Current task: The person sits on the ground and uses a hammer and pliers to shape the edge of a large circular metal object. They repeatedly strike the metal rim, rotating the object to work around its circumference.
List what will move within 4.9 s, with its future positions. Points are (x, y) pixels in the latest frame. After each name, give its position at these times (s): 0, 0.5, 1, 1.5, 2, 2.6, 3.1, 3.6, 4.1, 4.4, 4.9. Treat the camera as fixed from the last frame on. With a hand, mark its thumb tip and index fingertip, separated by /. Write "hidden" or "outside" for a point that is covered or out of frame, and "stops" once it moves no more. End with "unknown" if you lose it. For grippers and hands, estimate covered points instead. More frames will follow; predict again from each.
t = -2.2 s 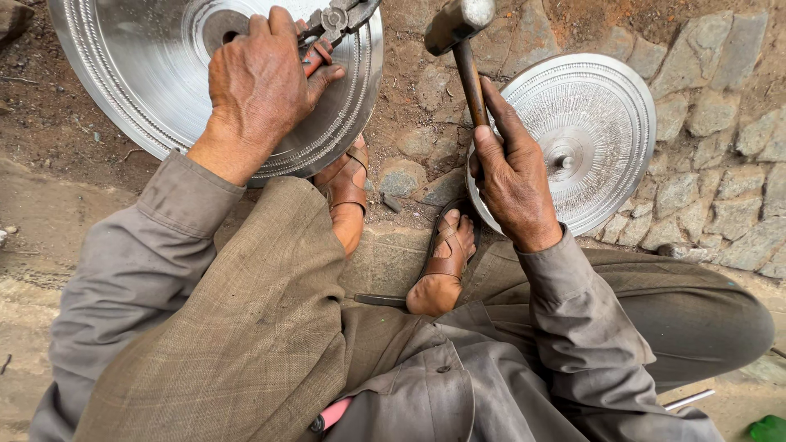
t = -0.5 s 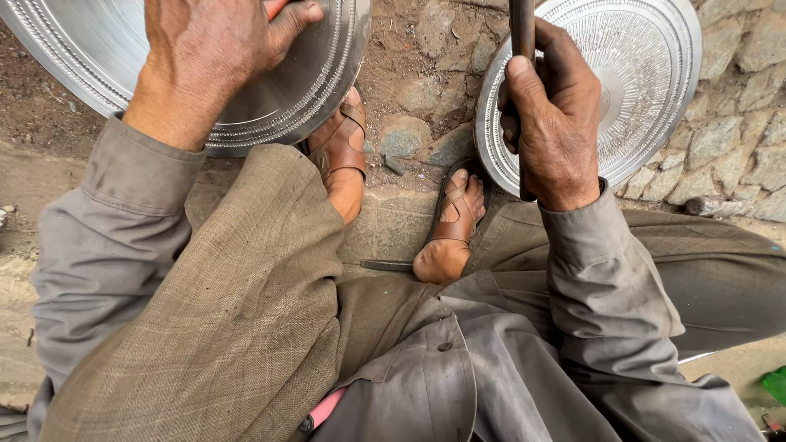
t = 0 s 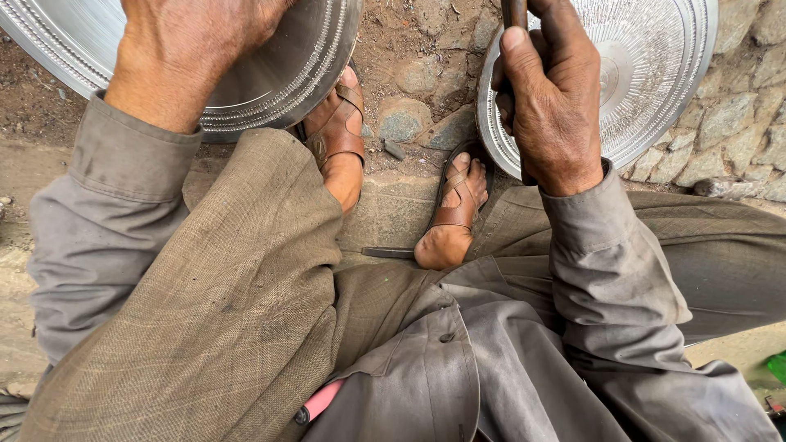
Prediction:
hammer with wooden handle: (515, 10) outside outside (422, 43) (407, 21) stops
red-handled pliers: hidden outside outside outside (359, 75) (370, 68) (252, 27) outside outside outside outside
large metal disc with center hole: (184, 25) (184, 25) (184, 25) (184, 25) (184, 25) (184, 25) (184, 25) outside outside outside outside
right hand: (513, 38)/outside (488, 37)/outside outside (422, 61)/(436, 17) (414, 71)/outside (424, 47)/(401, 14) (393, 4)/outside outside outside outside outside

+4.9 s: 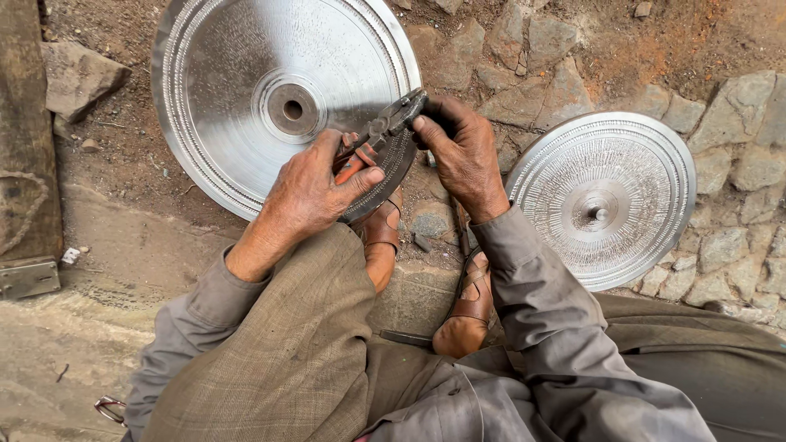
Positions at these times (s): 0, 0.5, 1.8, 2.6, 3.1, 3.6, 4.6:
hammer with wooden handle: (459, 211) (459, 211) (470, 153) (650, 69) (507, 102) (500, 116) (373, 63)
red-handled pliers: (375, 135) (376, 126) (351, 53) (374, 49) (366, 46) (358, 56) (378, 61)
left hand: (381, 177)/(350, 146) (382, 170)/(348, 139) (364, 95)/(315, 69) (381, 81)/(329, 67) (379, 89)/(328, 70) (372, 94)/(323, 71) (384, 89)/(340, 79)
right hand: (415, 119)/(412, 106) (418, 113)/(406, 109) (455, 155)/(461, 153) unknown

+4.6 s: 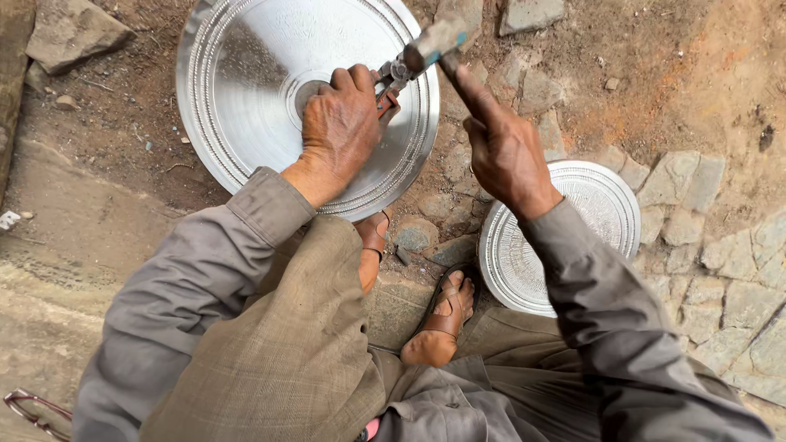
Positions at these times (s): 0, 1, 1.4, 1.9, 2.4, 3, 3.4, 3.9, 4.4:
hammer with wooden handle: (452, 71) (502, 156) (502, 154) (515, 140) (530, 125) (507, 154) (603, 109) (495, 118) (501, 160)
red-handled pliers: (392, 77) (374, 76) (374, 74) (388, 76) (384, 69) (370, 78) (384, 80) (393, 79) (376, 81)
left hand: (392, 104)/(353, 86) (382, 113)/(340, 81) (380, 111)/(338, 78) (390, 110)/(343, 85) (389, 108)/(345, 82) (379, 114)/(334, 83) (386, 115)/(343, 88) (393, 109)/(353, 83) (382, 118)/(341, 88)
right hand: (469, 111)/(463, 60) (505, 193)/(499, 187) (507, 193)/(499, 182) (676, 123)/(767, 4) (529, 168)/(546, 124) (508, 195)/(523, 155) (573, 181)/(595, 117) (501, 160)/(509, 120) (504, 203)/(505, 178)

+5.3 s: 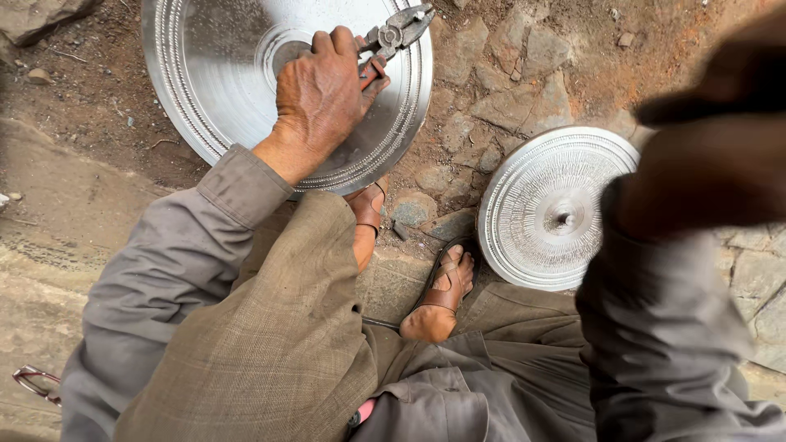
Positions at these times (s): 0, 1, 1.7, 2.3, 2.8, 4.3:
hammer with wooden handle: (688, 108) (517, 123) (496, 28) (525, 129) (512, 130) (513, 86)
red-handled pliers: (384, 43) (366, 46) (388, 49) (372, 48) (361, 52) (388, 48)
left hand: (385, 80)/(340, 51) (373, 84)/(329, 43) (385, 81)/(342, 56) (377, 87)/(333, 52) (366, 89)/(335, 46) (389, 83)/(347, 44)
right hand: (740, 27)/outside (518, 171)/(522, 135) (525, 42)/outside (525, 179)/(536, 138) (512, 179)/(523, 139) (514, 145)/(524, 101)

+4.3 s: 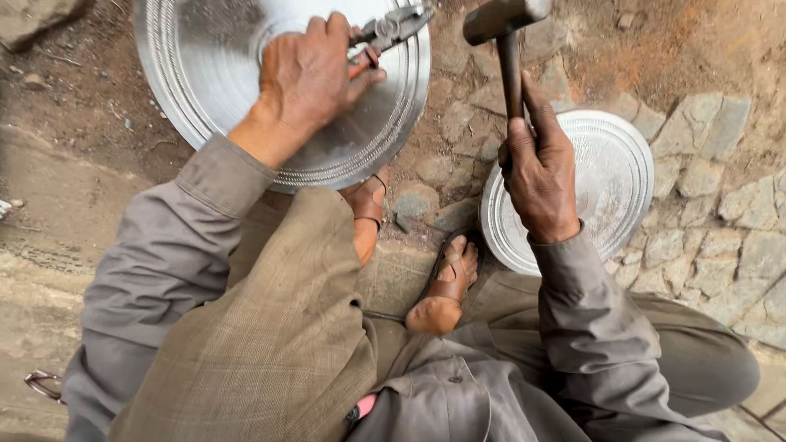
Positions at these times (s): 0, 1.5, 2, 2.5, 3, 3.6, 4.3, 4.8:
hammer with wooden handle: (510, 68) (471, 66) (526, 113) (542, 109) (589, 93) (504, 82) (474, 142) (474, 142)
red-handled pliers: (381, 34) (385, 44) (368, 45) (363, 51) (374, 50) (383, 45) (398, 139) (409, 161)
left hand: (383, 71)/(338, 32) (384, 78)/(348, 46) (369, 86)/(338, 39) (364, 88)/(339, 45) (378, 89)/(328, 51) (384, 81)/(337, 47) (403, 175)/(364, 150) (409, 196)/(368, 172)
right hand: (513, 128)/(521, 83) (488, 109)/(496, 61) (514, 167)/(523, 128) (521, 162)/(531, 123) (558, 146)/(570, 94) (506, 140)/(514, 96) (457, 148)/(468, 109) (450, 159)/(443, 129)

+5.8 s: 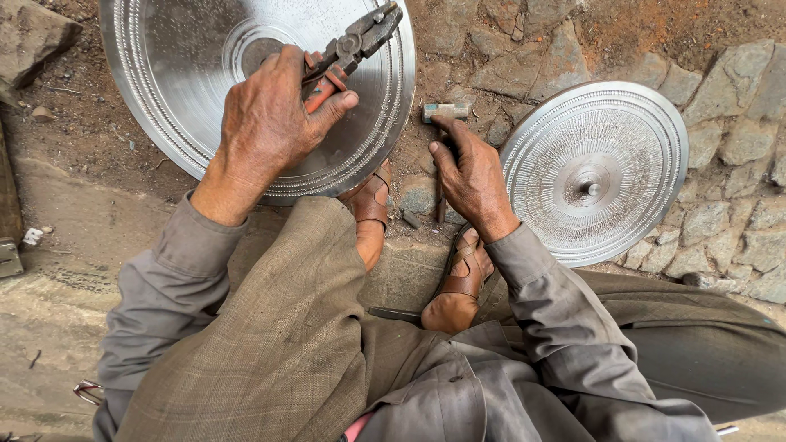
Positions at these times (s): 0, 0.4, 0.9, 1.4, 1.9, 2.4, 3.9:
hammer with wooden handle: (443, 138) (443, 138) (440, 136) (433, 140) (496, 95) (761, 179) (436, 157)
red-handled pliers: (343, 53) (344, 35) (350, 38) (352, 42) (361, 41) (376, 40) (362, 47)
left hand: (355, 104)/(306, 70) (354, 87)/(305, 44) (352, 91)/(306, 49) (354, 90)/(306, 49) (366, 84)/(310, 54) (363, 68)/(321, 53) (367, 92)/(317, 54)
right hand: (432, 145)/(435, 116) (439, 158)/(457, 129) (422, 167)/(444, 140) (426, 165)/(435, 152) (521, 115)/(537, 74) (657, 78)/outside (500, 167)/(508, 125)

